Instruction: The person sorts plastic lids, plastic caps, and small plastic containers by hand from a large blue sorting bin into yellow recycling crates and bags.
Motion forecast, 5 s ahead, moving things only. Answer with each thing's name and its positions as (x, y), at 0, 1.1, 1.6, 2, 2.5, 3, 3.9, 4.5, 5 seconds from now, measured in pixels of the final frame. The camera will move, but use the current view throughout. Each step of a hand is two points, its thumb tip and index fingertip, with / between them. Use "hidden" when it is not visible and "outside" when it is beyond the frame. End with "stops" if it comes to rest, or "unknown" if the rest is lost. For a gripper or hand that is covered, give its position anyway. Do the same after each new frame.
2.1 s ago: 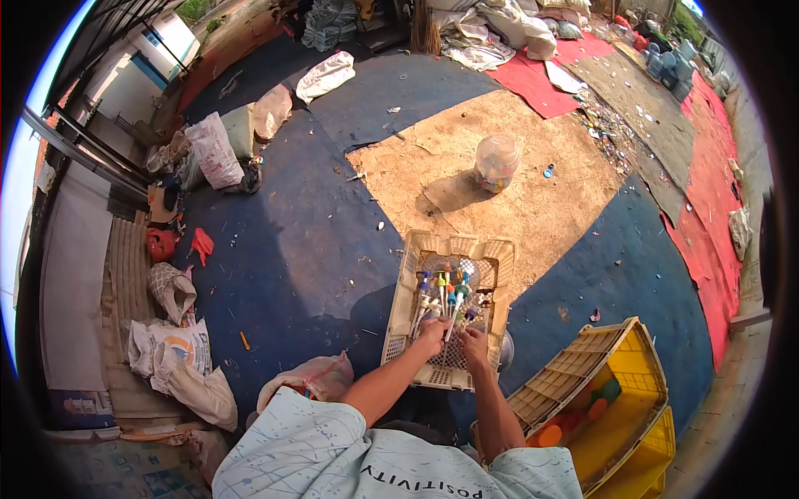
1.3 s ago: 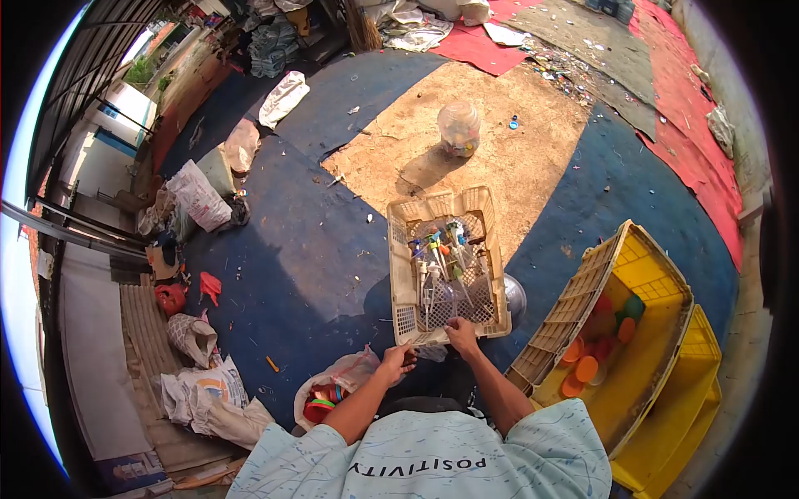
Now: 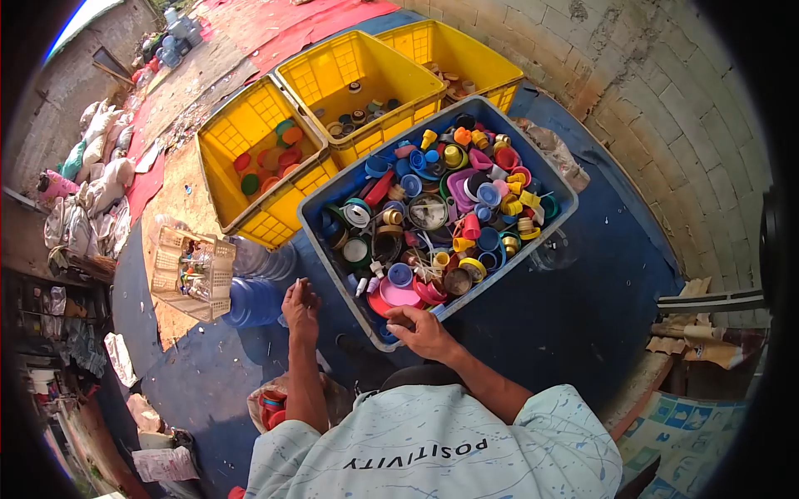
dark round cap: (387, 245) (381, 237) (364, 248) (370, 268) (376, 273) (379, 270) (385, 276) hidden hidden
shiny gold cap: (393, 216) (393, 216) (393, 216) (393, 216) (393, 216) (393, 216) (401, 219) (484, 216) (492, 202)
left hand: (297, 285)/(303, 284) (396, 250)/(365, 233) (381, 247)/(365, 241) (356, 282)/(364, 264) (359, 281)/(371, 267) (362, 273)/(371, 264) (371, 278)/(376, 270) (401, 196)/(391, 187) (406, 194)/(399, 185)
right hand: (391, 327)/(388, 316) (453, 274)/(453, 258) (453, 278)/(450, 256) (445, 298)/(445, 266) (443, 279)/(443, 256) (444, 247)/(444, 243) (400, 226)/(401, 207) (487, 208)/(480, 206) (493, 197)/(488, 193)

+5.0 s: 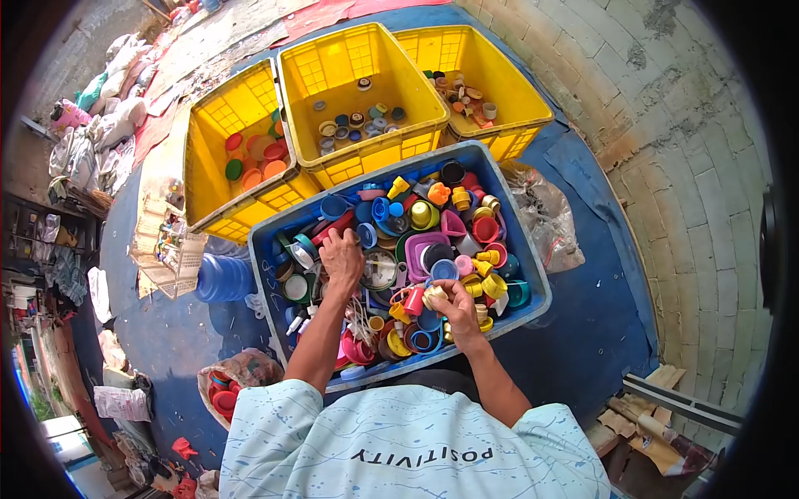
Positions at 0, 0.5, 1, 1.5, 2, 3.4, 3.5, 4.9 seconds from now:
shiny gold cap: (434, 297) (467, 287) (478, 309) (536, 264) (547, 104) hidden hidden hidden
tan gold cap: hidden (393, 264) (439, 313) (501, 263) (517, 101) hidden hidden hidden
light blue round cap: (444, 272) (444, 272) (444, 272) (444, 272) hidden (444, 274) (443, 274) (520, 264)
left hand: (357, 247)/(352, 235) (403, 269)/(388, 252) (432, 320)/(433, 304) (496, 263)/(495, 258) (514, 98)/(509, 104) (338, 346)/(340, 342) (347, 346)/(348, 343) (439, 315)/(431, 304)
right hand: (434, 297)/(434, 285) (469, 290)/(461, 272) (483, 318)/(479, 292) (544, 265)/(534, 257) (551, 108)/(546, 109) (449, 294)/(450, 274) (444, 295)/(446, 274) (542, 259)/(536, 252)

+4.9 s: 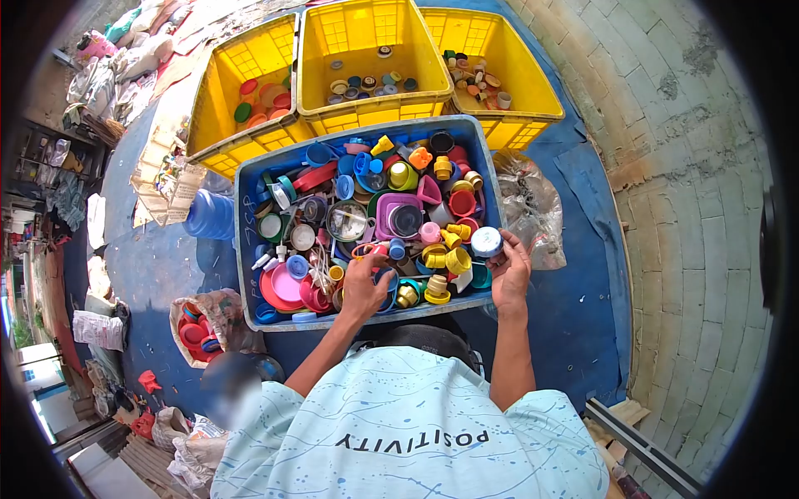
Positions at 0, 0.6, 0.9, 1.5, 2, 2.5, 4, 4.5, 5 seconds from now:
light blue round cap: (487, 242) (479, 241) (461, 238) (415, 214) (396, 141) hidden hidden hidden hidden
teal blue cap: hidden hidden (410, 272) (368, 243) (363, 138) hidden hidden hidden hidden
dark green round lid: (347, 221) (347, 221) (347, 221) (347, 221) (347, 221) (347, 221) (346, 219) (352, 244) (336, 263)
clear lid with white patterned label: (347, 221) (347, 221) (347, 221) (347, 221) (347, 221) (347, 221) (340, 220) (347, 242) (332, 261)
left hand: (392, 272)/(385, 259) (418, 271)/(420, 266) (419, 273)/(414, 265) (364, 257)/(365, 259) (361, 152)/(359, 157) (310, 129)/(317, 133) (304, 268)/(307, 268) (309, 243)/(334, 229) (292, 268)/(316, 238)
right hand: (509, 239)/(503, 231) (487, 243)/(494, 234) (471, 244)/(476, 232) (431, 221)/(429, 218) (404, 141)/(404, 137) (428, 126)/(431, 120) (339, 241)/(334, 228) (352, 272)/(347, 260) (352, 286)/(347, 280)

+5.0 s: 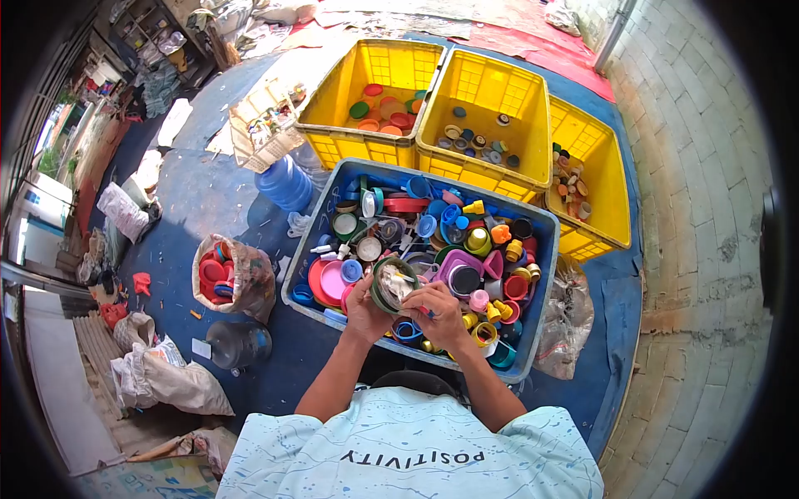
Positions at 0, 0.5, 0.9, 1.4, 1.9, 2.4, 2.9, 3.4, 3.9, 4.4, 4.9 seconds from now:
dark green round lid: (393, 286) (303, 298) (248, 261) (248, 221) (283, 169) (337, 125) (369, 106) (382, 96) (382, 96) (382, 96) hidden
clear lid with white patterned label: (397, 283) (285, 299) (228, 250) (254, 194) (289, 146) (334, 89) (372, 73) hidden hidden hidden hidden
left hand: (366, 272)/(396, 259) (255, 296)/(276, 280) (183, 246)/(198, 239) (202, 188)/(219, 185) (239, 129)/(257, 132) (298, 77)/(310, 80) (333, 59)/(346, 63) (339, 71)/(345, 80) (306, 93)/(307, 98) (278, 156)/(274, 161) (315, 204)/(315, 211)
right hand: (407, 312)/(407, 306) (302, 323)/(287, 319) (225, 263)/(223, 248) (256, 186)/(250, 182) (281, 138)/(291, 138) (325, 85)/(333, 87) (367, 68)/(372, 70) (371, 91)/(379, 99) (329, 103)/(336, 106) (276, 169)/(269, 186) (335, 281)/(340, 286)

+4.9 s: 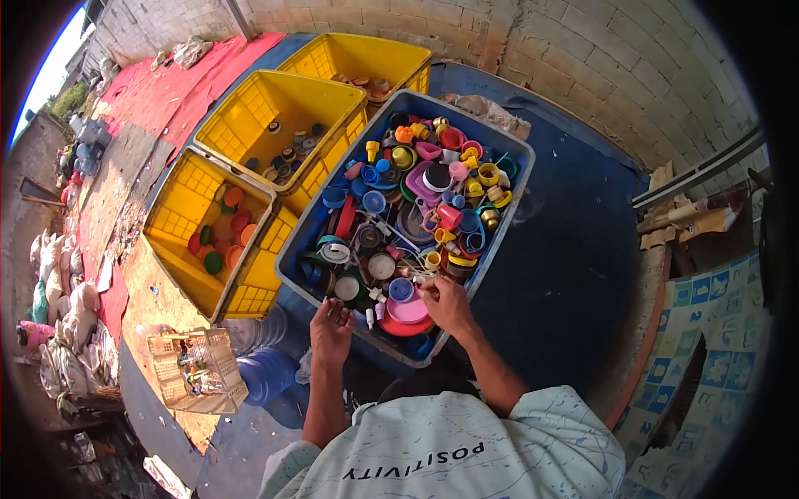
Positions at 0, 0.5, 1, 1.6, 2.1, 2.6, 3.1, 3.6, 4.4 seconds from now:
orange-headed pump with tube: hidden hidden (463, 261) (455, 240) (444, 233) (428, 235) (325, 336) (220, 409) (183, 386)
gold and pink pumps with tubes: hidden hidden hidden hidden hidden (348, 287) (310, 380) (237, 443) (196, 408)
left hand: (325, 301)/(332, 303) (375, 322)/(377, 323) (418, 279)/(426, 249) (415, 276)/(422, 263) (414, 269)/(419, 264) (354, 291)/(361, 291) (308, 392)/(318, 384) (237, 450)/(241, 441) (196, 413)/(199, 407)
right hand: (422, 290)/(427, 288) (423, 262)/(426, 257) (490, 231)/(490, 234) (503, 257)/(500, 248) (494, 258)/(492, 247) (460, 270)/(447, 262) (367, 366)/(362, 369) (253, 431)/(252, 430) (196, 396)/(199, 397)

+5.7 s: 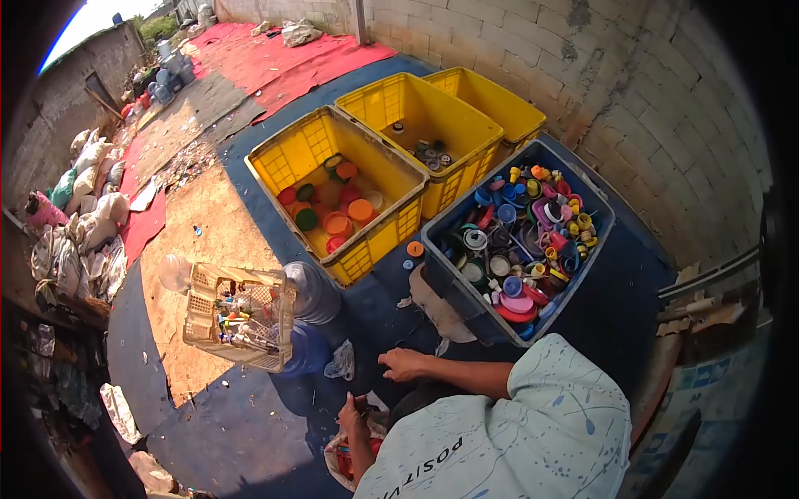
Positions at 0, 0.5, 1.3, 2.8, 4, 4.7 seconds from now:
pink round lid: (517, 301) (517, 301) (518, 285) (510, 268) (367, 205) (367, 205)
large red lid with printed label: (514, 312) (514, 312) (514, 312) (464, 296) (311, 207) (311, 207)
left hand: (347, 393)/(363, 398) (393, 334)/(398, 338) (528, 314)/(523, 310) (521, 298)/(508, 296) (428, 317)/(431, 312) (530, 300)/(518, 306)
right hand: (385, 376)/(383, 363) (480, 348)/(478, 336) (543, 280)/(542, 277) (558, 261)/(548, 256) (512, 231)/(511, 225) (548, 272)/(539, 261)

